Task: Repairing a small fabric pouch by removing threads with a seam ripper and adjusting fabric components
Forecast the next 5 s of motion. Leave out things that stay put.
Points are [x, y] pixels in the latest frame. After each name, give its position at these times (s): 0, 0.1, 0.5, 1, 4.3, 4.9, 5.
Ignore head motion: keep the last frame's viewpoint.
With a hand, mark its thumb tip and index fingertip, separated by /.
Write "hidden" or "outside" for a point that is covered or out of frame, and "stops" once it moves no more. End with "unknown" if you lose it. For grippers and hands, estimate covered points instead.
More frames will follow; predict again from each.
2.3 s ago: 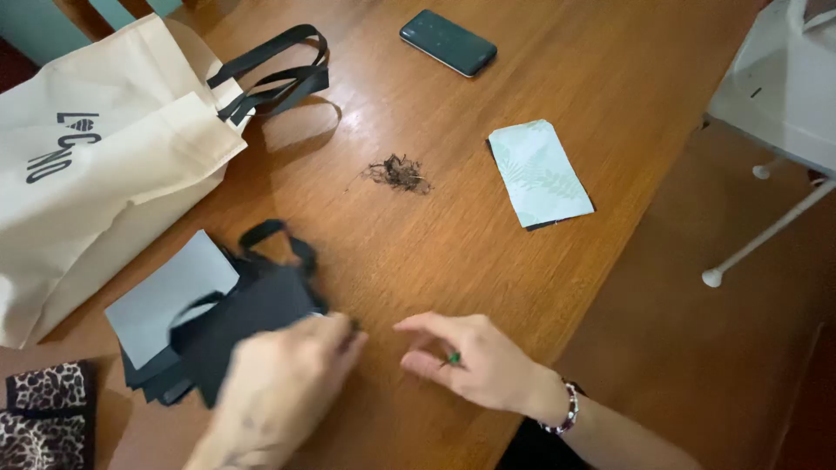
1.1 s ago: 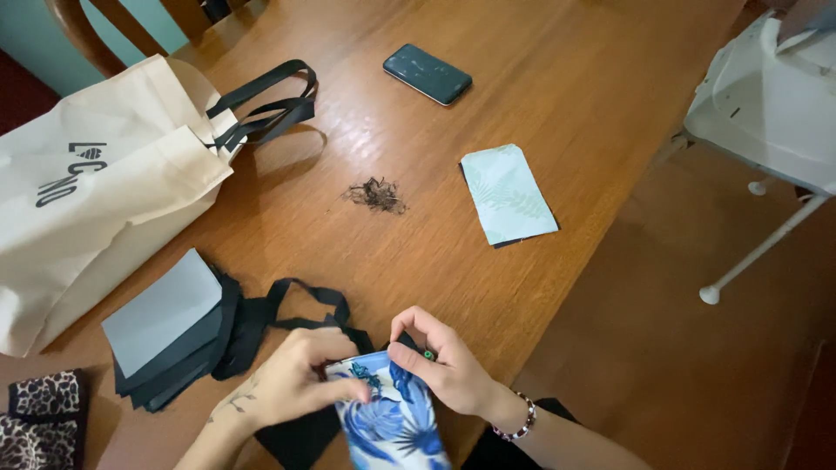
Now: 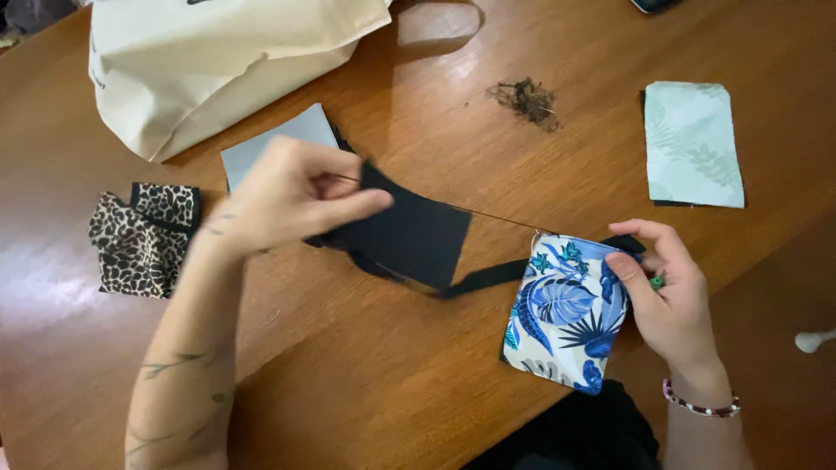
blue floral fabric pouch: [567, 311] [568, 310] [556, 314] [565, 304] [490, 371] stops
black fabric panel: [408, 235] [406, 229] [320, 137] stops
green seam ripper: [657, 281] [658, 278] [638, 279] [633, 266] hidden [428, 188] [425, 189]
black fabric strap: [486, 277] [489, 270] [481, 260] [481, 260] [481, 260] [352, 279] [355, 281]
long crinkled black thread: [490, 215] [484, 212] [304, 153] hidden [331, 307] [308, 329] [309, 333]
left hand: [388, 199]/[309, 196] [365, 188]/[280, 189] [39, 41]/[21, 94] unknown
right hand: [612, 253]/[614, 232] [613, 250]/[612, 231] [597, 249]/[595, 234] [589, 242]/[587, 232] unknown

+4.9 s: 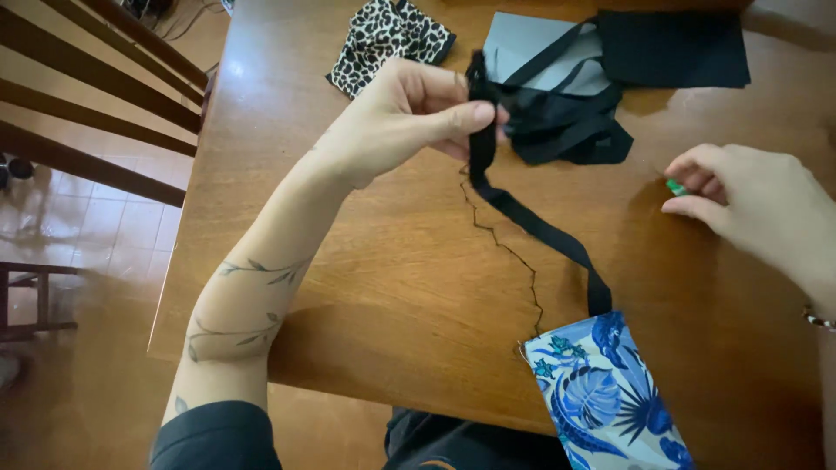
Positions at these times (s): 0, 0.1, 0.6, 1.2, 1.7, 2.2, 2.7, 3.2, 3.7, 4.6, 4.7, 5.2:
green seam ripper: [675, 188] [675, 188] [681, 190] [689, 194] [689, 194] [689, 194] [689, 194] [665, 173] [603, 256] [582, 258] [571, 259] [528, 303]
black fabric strap: [529, 222] [534, 226] [499, 262] [501, 302] [501, 296] [467, 326] [470, 321] [472, 327] [470, 339] [468, 344] [467, 344] [475, 339]
long crinkled black thread: [503, 244] [510, 250] [493, 237] [523, 278] [544, 306] [540, 302] [541, 296] [534, 302] hidden hidden hidden [512, 313]
left hand: [490, 121]/[500, 131] [511, 129]/[529, 131] [426, 265]/[450, 259] [527, 297]/[527, 316] [541, 278]/[557, 287] [526, 259]/[532, 285] [502, 234]/[533, 252] [499, 235]/[532, 249] [528, 278]/[559, 295] [528, 283]/[536, 313] [528, 285]/[537, 314] [529, 280]/[537, 297]
right hand: [666, 208]/[673, 182] [664, 204]/[676, 178] [589, 169]/[588, 155] [541, 346]/[517, 196] [577, 266]/[563, 243] [557, 295]/[544, 285] [588, 248]/[575, 233] [676, 191]/[668, 168] [667, 232]/[611, 232] [637, 235]/[589, 236] [620, 240]/[577, 241] [578, 306]/[544, 287]

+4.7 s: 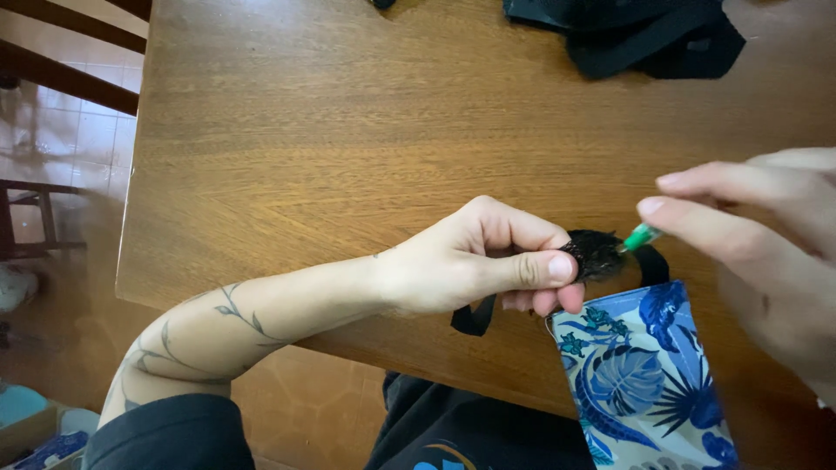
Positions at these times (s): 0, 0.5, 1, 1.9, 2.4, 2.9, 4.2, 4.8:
blue floral fabric pouch: [637, 379] [637, 379] [637, 379] [637, 379] [637, 379] [637, 379] [529, 340] [501, 340]
green seam ripper: [640, 236] [570, 310] [672, 156] hidden hidden hidden [767, 94] [767, 94]
black fabric strap: [473, 319] [487, 313] [475, 256] [523, 99] [536, 105] [568, 147] stops
long crinkled black thread: hidden [535, 291] [547, 245] [776, 71] hidden hidden outside [811, 125]
left hand: [568, 269]/[573, 306] [566, 255]/[573, 276] [520, 131]/[556, 96] [511, 109]/[469, 38] [485, 103]/[446, 47] [552, 153]/[525, 94] [582, 272]/[577, 270] [573, 273]/[575, 272]
right hand: [713, 206]/[644, 202] [639, 303]/[588, 270] [627, 229]/[607, 190] outside unknown

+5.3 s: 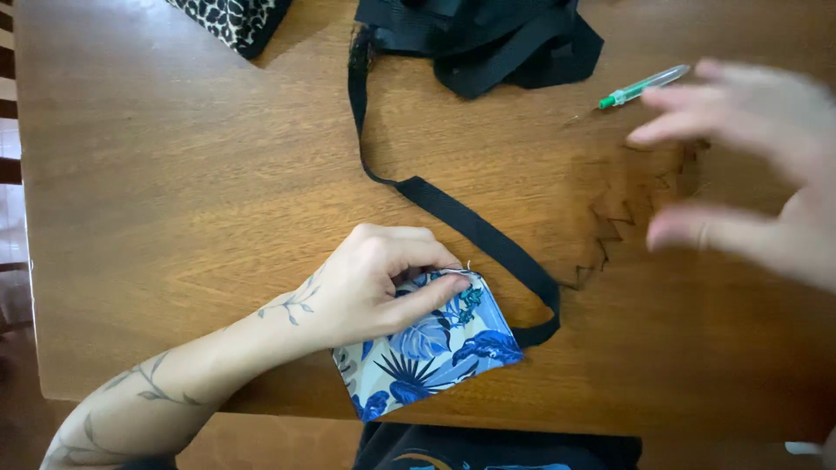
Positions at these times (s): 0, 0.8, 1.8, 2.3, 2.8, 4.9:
blue floral fabric pouch: [428, 342] [388, 325] [387, 290] [391, 290] [416, 317] [460, 295]
long crinkled black thread: [627, 211] [679, 235] [632, 223] outside hidden hidden
left hand: [465, 285]/[460, 286] [424, 263]/[417, 268] [414, 218]/[406, 223] [424, 217]/[414, 221] [455, 257]/[460, 250] [486, 213]/[481, 233]
right hand: [661, 219]/[654, 131] [762, 157]/[783, 74] [602, 286]/[713, 114] outside [796, 26]/outside unknown

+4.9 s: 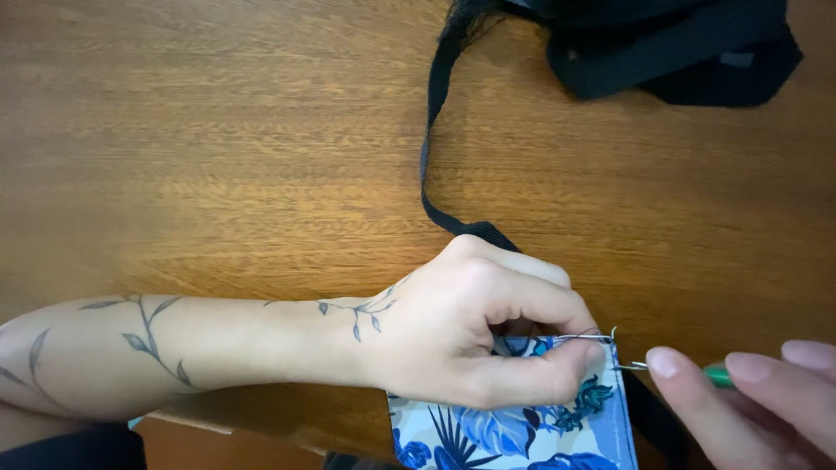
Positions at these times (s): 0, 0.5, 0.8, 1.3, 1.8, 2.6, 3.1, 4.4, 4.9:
green seam ripper: hidden hidden hidden [668, 318] [658, 325] [658, 324] [656, 321] [699, 372] [686, 357]
left hand: [596, 355]/[574, 366] [601, 360]/[576, 368] [597, 359]/[577, 367] [593, 355]/[589, 357] [600, 379]/[604, 368] [592, 373]/[604, 365] [593, 375]/[601, 362] [603, 366]/[587, 363] [605, 366]/[585, 368]

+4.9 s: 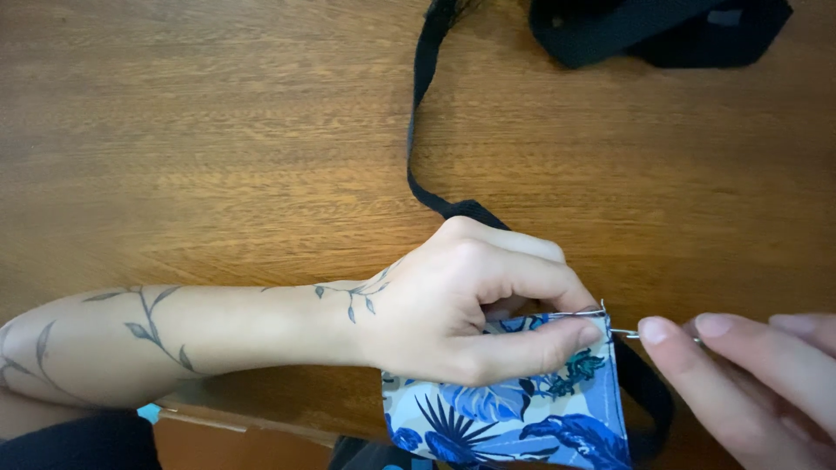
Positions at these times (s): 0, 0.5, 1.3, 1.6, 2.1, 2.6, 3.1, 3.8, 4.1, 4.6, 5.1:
blue floral fabric pouch: [509, 397] [504, 395] [501, 395] [500, 397] [499, 398] [495, 400] [492, 400] [494, 398] [501, 396] [500, 398] [495, 393]
green seam ripper: [689, 329] [675, 313] [680, 331] [682, 337] [682, 327] [691, 282] [686, 278] [680, 303] [694, 331] [682, 332] [679, 294]
left hand: [594, 334]/[576, 339] [590, 336]/[588, 336] [586, 333]/[567, 341] [585, 334]/[565, 340] [583, 338]/[577, 340] [583, 339]/[593, 339] [579, 337]/[600, 337] [582, 337]/[583, 337] [584, 333]/[579, 337] [586, 337]/[587, 337] [583, 334]/[596, 335]

